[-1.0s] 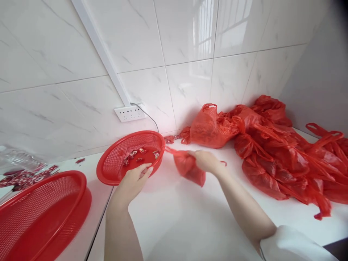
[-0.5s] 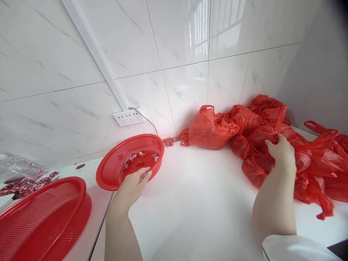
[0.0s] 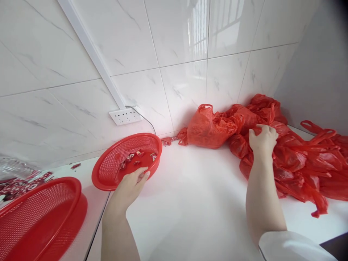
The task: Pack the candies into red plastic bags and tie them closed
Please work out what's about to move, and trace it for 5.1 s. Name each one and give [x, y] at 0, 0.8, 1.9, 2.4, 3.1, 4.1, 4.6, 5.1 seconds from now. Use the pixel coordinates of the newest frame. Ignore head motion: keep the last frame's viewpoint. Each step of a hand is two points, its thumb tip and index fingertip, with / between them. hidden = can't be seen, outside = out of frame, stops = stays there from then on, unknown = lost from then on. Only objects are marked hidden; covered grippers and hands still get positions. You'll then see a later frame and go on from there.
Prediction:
red bag stuffed with spare bags: [208, 130] [201, 145] [189, 164] [204, 132] [207, 135] stops
red plastic bag: hidden hidden [144, 161] [141, 174] [164, 176] [189, 184] [171, 174] [170, 179]
left hand: [149, 172]/[150, 172] [155, 172]/[157, 168] [132, 160]/[134, 159] [119, 161]/[122, 163] [145, 170]/[144, 165] [186, 177]/[194, 178] [181, 182]/[172, 170] [173, 184]/[175, 189]
right hand: [252, 129]/[255, 125] [203, 147]/[204, 143] [191, 185]/[177, 160] [209, 141]/[207, 130] [198, 150]/[197, 150] [193, 156]/[187, 155] [197, 149]/[193, 148] [180, 180]/[178, 185]

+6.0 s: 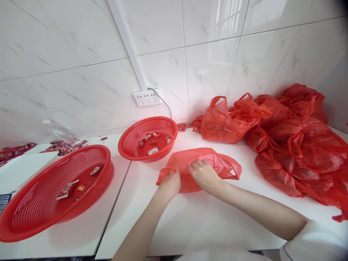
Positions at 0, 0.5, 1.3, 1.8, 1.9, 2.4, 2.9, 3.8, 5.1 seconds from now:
red plastic bag: [197, 166] [189, 175] [185, 174] stops
red plastic colander basket: [148, 138] [148, 138] [148, 138] [148, 138] [144, 139] [149, 126] [169, 124] [164, 128] [173, 125]
white and pink patterned candy packet: [153, 151] [153, 151] [153, 151] [153, 151] [153, 151] [151, 143] [165, 151] stops
right hand: [198, 170]/[193, 172] [210, 178]/[197, 159] [204, 176]/[188, 155] [200, 166]/[189, 158] [195, 166]/[186, 158] [190, 154]/[181, 149] [176, 158]/[176, 147] [183, 144]/[184, 126] [180, 154]/[176, 147]

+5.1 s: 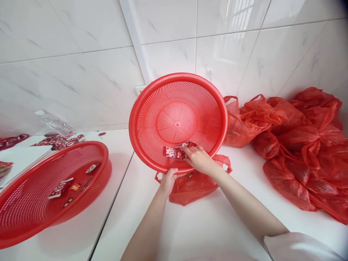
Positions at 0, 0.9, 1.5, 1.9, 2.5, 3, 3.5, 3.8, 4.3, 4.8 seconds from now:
red plastic colander basket: [178, 124] [173, 123] [176, 124] [171, 125] [170, 127] [181, 126] [166, 124] [161, 123] [164, 122] [170, 122]
dark red candy packet: hidden [182, 148] [186, 147] [184, 145] [181, 145] [208, 195] [208, 195] [208, 197] [207, 191] [197, 177]
small dark red candy packet: hidden hidden hidden hidden hidden [185, 147] [180, 146] [178, 146] [180, 147] [182, 148]
left hand: [177, 167]/[178, 159] [176, 166]/[176, 156] [178, 167]/[178, 158] [174, 166]/[176, 159] [175, 166]/[176, 158] [177, 168]/[178, 161] [172, 164]/[174, 158] [170, 163]/[171, 158] [172, 164]/[174, 160] [174, 165]/[175, 158]
right hand: [185, 157]/[181, 149] [184, 154]/[185, 153] [188, 151]/[186, 141] [190, 143]/[189, 141] [191, 145]/[188, 151] [191, 148]/[187, 147] [194, 151]/[192, 155] [201, 191]/[200, 184] [210, 197]/[201, 188] [197, 173]/[195, 168]

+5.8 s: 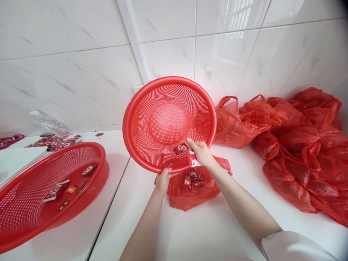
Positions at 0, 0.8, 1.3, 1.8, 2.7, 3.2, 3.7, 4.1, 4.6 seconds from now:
red plastic colander basket: [170, 125] [171, 122] [147, 124] [160, 102] [175, 93] [44, 248] [20, 246] [39, 207] [39, 207]
red plastic colander basket: [52, 194] [52, 194] [52, 194] [52, 194] [117, 153] [138, 142] stops
white and pink patterned candy packet: [193, 158] [184, 180] stops
small dark red candy packet: [181, 149] [180, 157] hidden hidden hidden hidden hidden hidden hidden
left hand: [172, 167]/[173, 160] [174, 168]/[175, 161] [164, 164]/[167, 160] [149, 163]/[150, 156] [143, 160]/[145, 160] [158, 157]/[163, 155] [149, 158]/[161, 159] [159, 161]/[159, 161] [161, 179]/[155, 186]
right hand: [187, 139]/[194, 154] [177, 163]/[175, 152] [187, 166]/[187, 171] [204, 131]/[199, 134] [207, 131]/[202, 133] [134, 204]/[133, 216] [95, 209]/[92, 210] [109, 206]/[103, 211] [227, 172]/[223, 157]

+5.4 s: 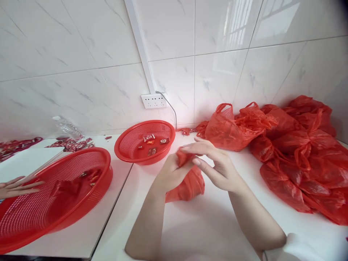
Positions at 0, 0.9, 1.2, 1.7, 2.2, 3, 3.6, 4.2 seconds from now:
red plastic bag: [186, 181] [181, 164] [181, 165] [182, 152] [188, 158] [186, 160] [188, 155] [201, 167]
left hand: [197, 160]/[198, 155] [182, 145]/[189, 149] [182, 145]/[194, 150] [169, 135]/[178, 129] [182, 151]/[192, 146] [176, 144]/[187, 141] [162, 146]/[168, 145] [176, 157]/[172, 162]
right hand: [198, 156]/[186, 150] [204, 144]/[202, 141] [203, 144]/[200, 142] [204, 166]/[205, 164] [193, 162]/[186, 139] [198, 143]/[201, 152] [240, 120]/[234, 139] [200, 161]/[203, 154]

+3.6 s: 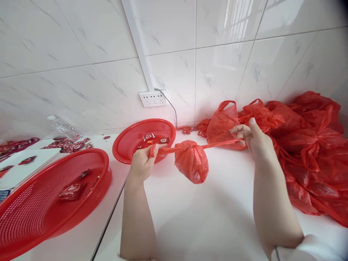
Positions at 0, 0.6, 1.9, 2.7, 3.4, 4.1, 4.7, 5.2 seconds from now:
red plastic bag: [192, 162] [205, 174] [330, 143] stops
red plastic bag: hidden hidden hidden [199, 153] [185, 150] [211, 160] [195, 161] [196, 168]
left hand: [162, 148]/[169, 146] [177, 159]/[174, 164] [177, 157]/[177, 159] [198, 152]/[195, 144] [172, 140]/[175, 144] [201, 161]/[207, 165] [193, 169]/[193, 160] [182, 174]/[177, 174]
right hand: [247, 119]/[239, 140] [203, 163]/[206, 156] [285, 127]/[282, 129] [209, 142]/[207, 139] [209, 140]/[209, 145] [209, 152]/[213, 158] [209, 160]/[208, 166] [204, 162]/[206, 158]

